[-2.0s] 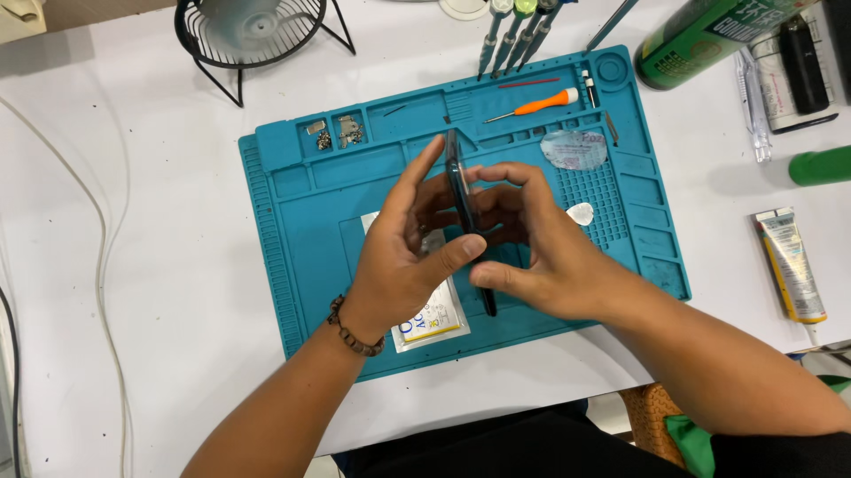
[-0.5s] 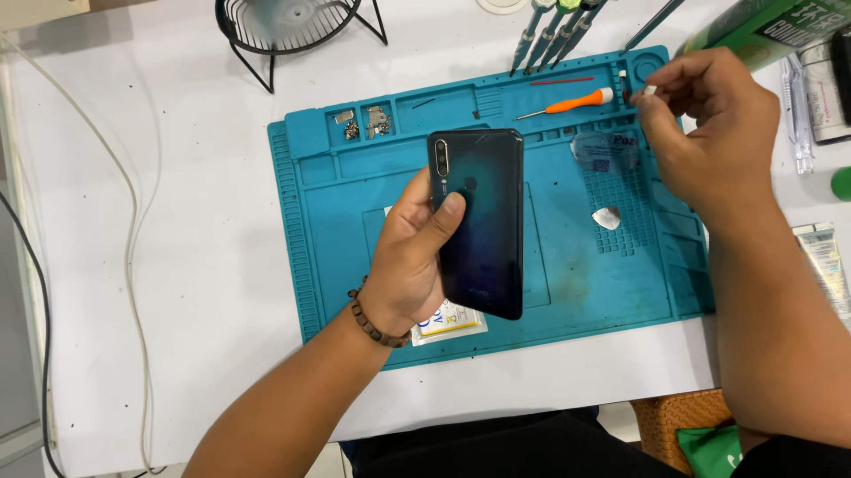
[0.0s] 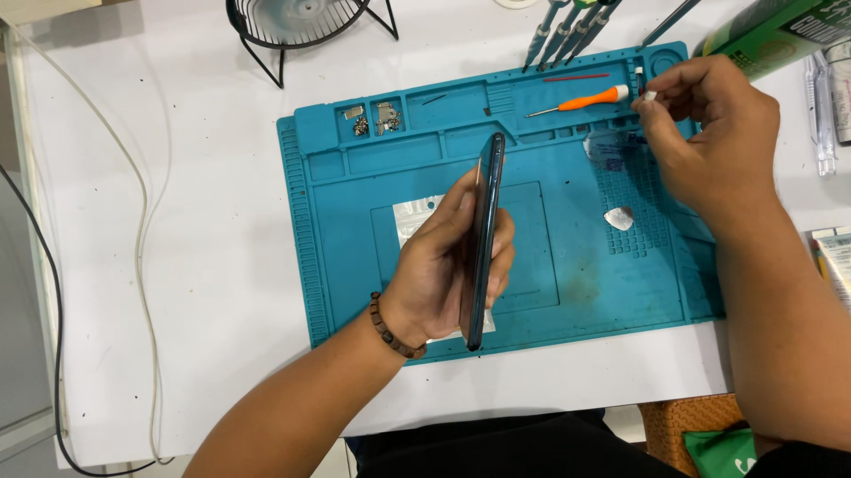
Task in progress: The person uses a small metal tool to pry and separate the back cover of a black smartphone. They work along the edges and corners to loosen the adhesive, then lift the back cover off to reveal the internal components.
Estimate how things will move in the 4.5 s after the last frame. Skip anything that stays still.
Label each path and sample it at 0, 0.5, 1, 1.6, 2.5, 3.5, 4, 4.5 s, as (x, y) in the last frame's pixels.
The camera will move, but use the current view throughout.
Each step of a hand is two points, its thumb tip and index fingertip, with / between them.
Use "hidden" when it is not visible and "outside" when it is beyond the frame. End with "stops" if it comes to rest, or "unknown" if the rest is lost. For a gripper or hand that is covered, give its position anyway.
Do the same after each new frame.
black smartphone: (484, 242) (522, 284) (545, 302) (508, 217) (514, 253) (524, 255) stops
SIM ejector pin with white tip: (649, 97) (644, 101) (640, 103) (637, 104) (594, 221) (587, 214) (587, 215) (588, 222)
left hand: (471, 200)/(500, 170) (549, 347)/(534, 218) (559, 328)/(559, 239) (477, 212)/(483, 173) (542, 269)/(496, 158) (527, 254)/(509, 163) (532, 265)/(506, 163) (550, 285)/(502, 161)
right hand: (643, 100)/(655, 85) (638, 104)/(651, 89) (638, 106)/(644, 93) (631, 107)/(643, 93) (577, 236)/(602, 214) (570, 226)/(597, 207) (570, 225)/(597, 209) (569, 232)/(598, 217)

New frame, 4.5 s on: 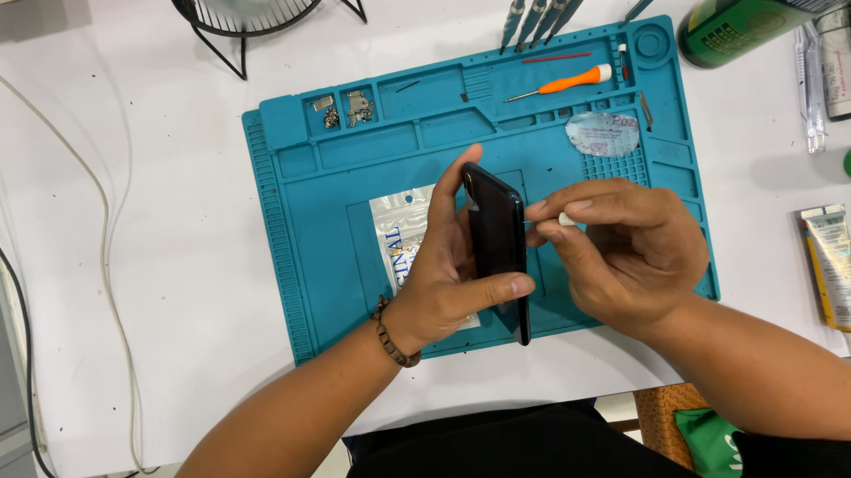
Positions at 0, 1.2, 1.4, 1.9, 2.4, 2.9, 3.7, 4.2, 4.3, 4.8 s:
black smartphone: (500, 250) (496, 248) (496, 250) (488, 244) (503, 248) (501, 241) (506, 183) (500, 176) (500, 177) (492, 181)
SIM ejector pin with white tip: (564, 219) (529, 222) (526, 221) (591, 249) (629, 58) (624, 63) stops
left hand: (529, 283)/(478, 151) (529, 272)/(481, 160) (531, 273)/(479, 159) (518, 254)/(466, 152) (529, 268)/(474, 155) (520, 264)/(473, 150) (443, 205)/(411, 150) (438, 191)/(392, 130) (439, 193)/(400, 134) (433, 191)/(405, 150)
right hand: (548, 226)/(577, 210) (526, 221)/(540, 226) (525, 224)/(537, 227) (577, 247)/(592, 242) (632, 57)/(636, 42) (644, 67)/(648, 27) (489, 252)/(522, 140) (491, 240)/(531, 138) (490, 240)/(533, 138) (483, 244)/(527, 144)

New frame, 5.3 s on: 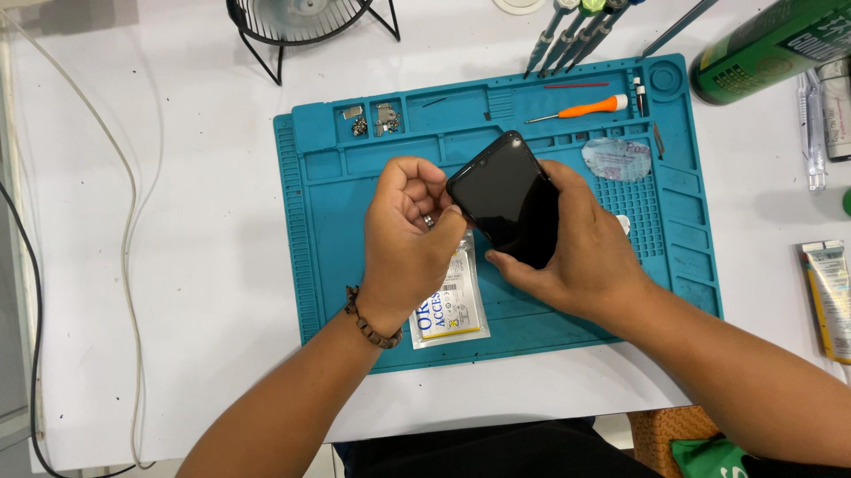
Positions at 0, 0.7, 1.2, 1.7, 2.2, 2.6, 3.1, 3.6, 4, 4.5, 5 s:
black smartphone: (507, 199) (516, 193) (517, 192) (517, 192) (517, 190) (519, 189) (525, 184) (519, 187) (520, 185) (521, 189) (526, 193)
SIM card tray: hidden hidden hidden hidden hidden (468, 195) (468, 183) (465, 188) (453, 189) (353, 190) (348, 192)
left hand: (458, 209)/(445, 183) (470, 193)/(466, 186) (465, 192)/(469, 189) (458, 192)/(463, 198) (461, 185)/(463, 190) (463, 187)/(464, 192) (473, 188)/(473, 184) (461, 187)/(463, 190) (447, 187)/(443, 193) (347, 189)/(348, 188) (342, 190)/(339, 188)
right hand: (498, 260)/(539, 165) (500, 254)/(548, 157) (501, 252)/(550, 156) (500, 253)/(551, 158) (499, 252)/(551, 156) (501, 252)/(553, 155) (503, 249)/(558, 150) (501, 251)/(554, 152) (501, 249)/(553, 149) stops

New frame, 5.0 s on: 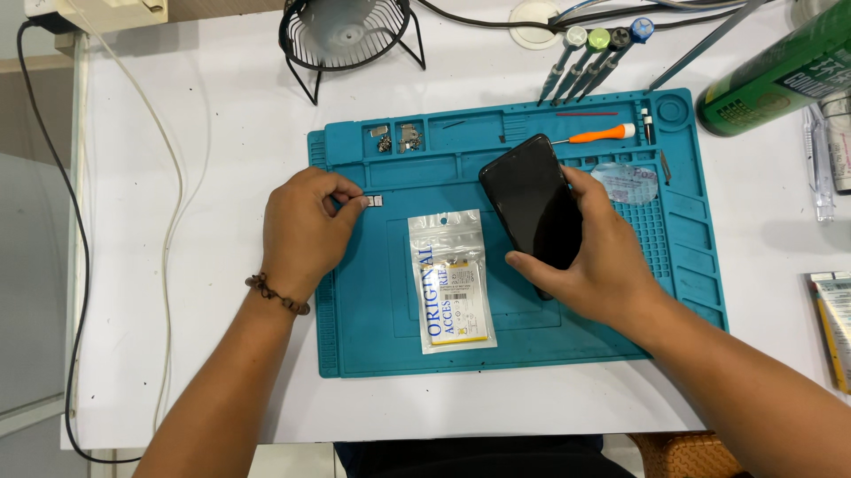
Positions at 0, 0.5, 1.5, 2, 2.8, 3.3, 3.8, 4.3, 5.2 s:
black smartphone: (535, 208) (536, 239) (530, 225) (526, 220) (528, 219) (526, 218) (527, 216) (528, 212) (553, 199)
left hand: (364, 199)/(362, 197) (361, 197)/(359, 196) (486, 210)/(502, 154) (478, 212)/(496, 160) (484, 229)/(506, 223) (493, 234)/(512, 246) (493, 233)/(517, 221) (499, 248)/(520, 216) (514, 269)/(522, 271)
right hand: (512, 261)/(557, 168) (545, 275)/(526, 205) (514, 273)/(543, 179) (512, 274)/(549, 178) (510, 262)/(554, 169) (525, 248)/(551, 169) (524, 247)/(550, 173) (527, 241)/(554, 171) (527, 243)/(566, 172)

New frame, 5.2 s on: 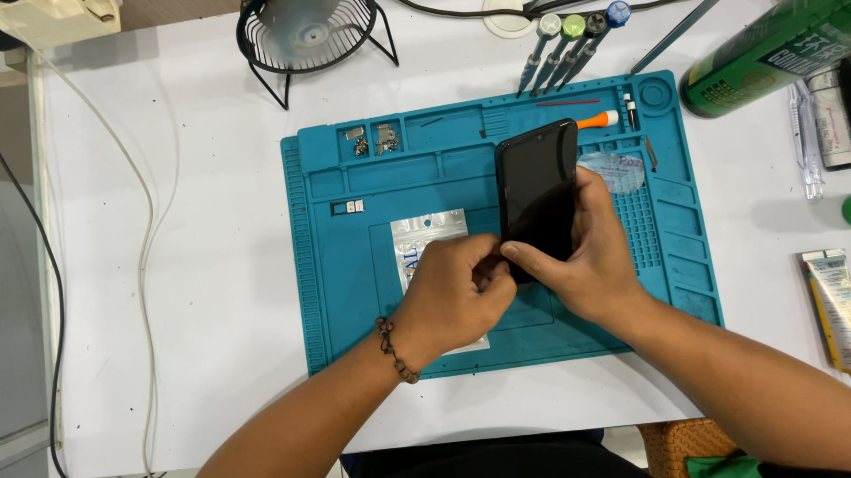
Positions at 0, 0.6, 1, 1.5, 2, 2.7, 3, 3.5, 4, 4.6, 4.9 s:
black smartphone: (537, 197) (542, 198) (555, 196) (556, 184) (522, 262) (523, 286) (516, 298) (515, 290) (520, 288) stops
small metal pry pick: hidden hidden hidden hidden (612, 234) (581, 283) (571, 300) (575, 290) (574, 287) stops
left hand: (501, 271)/(510, 273) (501, 282)/(514, 267) (504, 284)/(523, 260) (511, 255)/(516, 227) (497, 277)/(506, 253) (519, 292)/(525, 274) (533, 303)/(541, 277) (548, 299)/(542, 275) (552, 294)/(547, 277) (556, 291)/(551, 270) (556, 285)/(554, 268)
right hand: (513, 243)/(549, 168) (509, 241)/(557, 169) (517, 239)/(567, 175) (594, 198)/(538, 196) (617, 248)/(628, 240) (579, 300)/(578, 287) (567, 310)/(583, 304) (568, 302)/(591, 297) (573, 291)/(587, 293) (569, 281)/(585, 289) (569, 293)/(583, 293)

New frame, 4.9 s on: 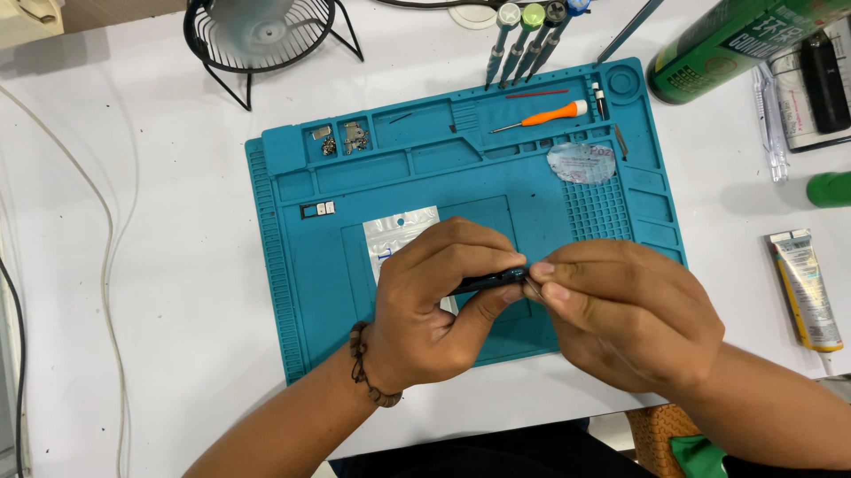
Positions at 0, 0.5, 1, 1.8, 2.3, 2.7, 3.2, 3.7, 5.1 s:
black smartphone: (487, 280) (491, 280) (493, 278) (496, 276) (499, 276) (502, 282) (510, 276) (507, 269) (518, 281)
small metal pry pick: (533, 283) (541, 279) (539, 275) (544, 271) (545, 275) (546, 280) (551, 281) (552, 270) hidden
left hand: (524, 282)/(520, 265) (513, 285)/(524, 261) (513, 287)/(525, 259) (514, 283)/(526, 258) (517, 285)/(530, 260) (523, 290)/(532, 265) (531, 282)/(540, 261) (524, 279)/(539, 253) (520, 293)/(522, 268)
right hand: (538, 289)/(550, 289) (547, 270)/(558, 279) (544, 273)/(558, 277) (553, 276)/(562, 265) (553, 271)/(561, 271) (555, 274)/(565, 278) (565, 296)/(570, 288) (556, 268)/(568, 272) (551, 276)/(542, 273)

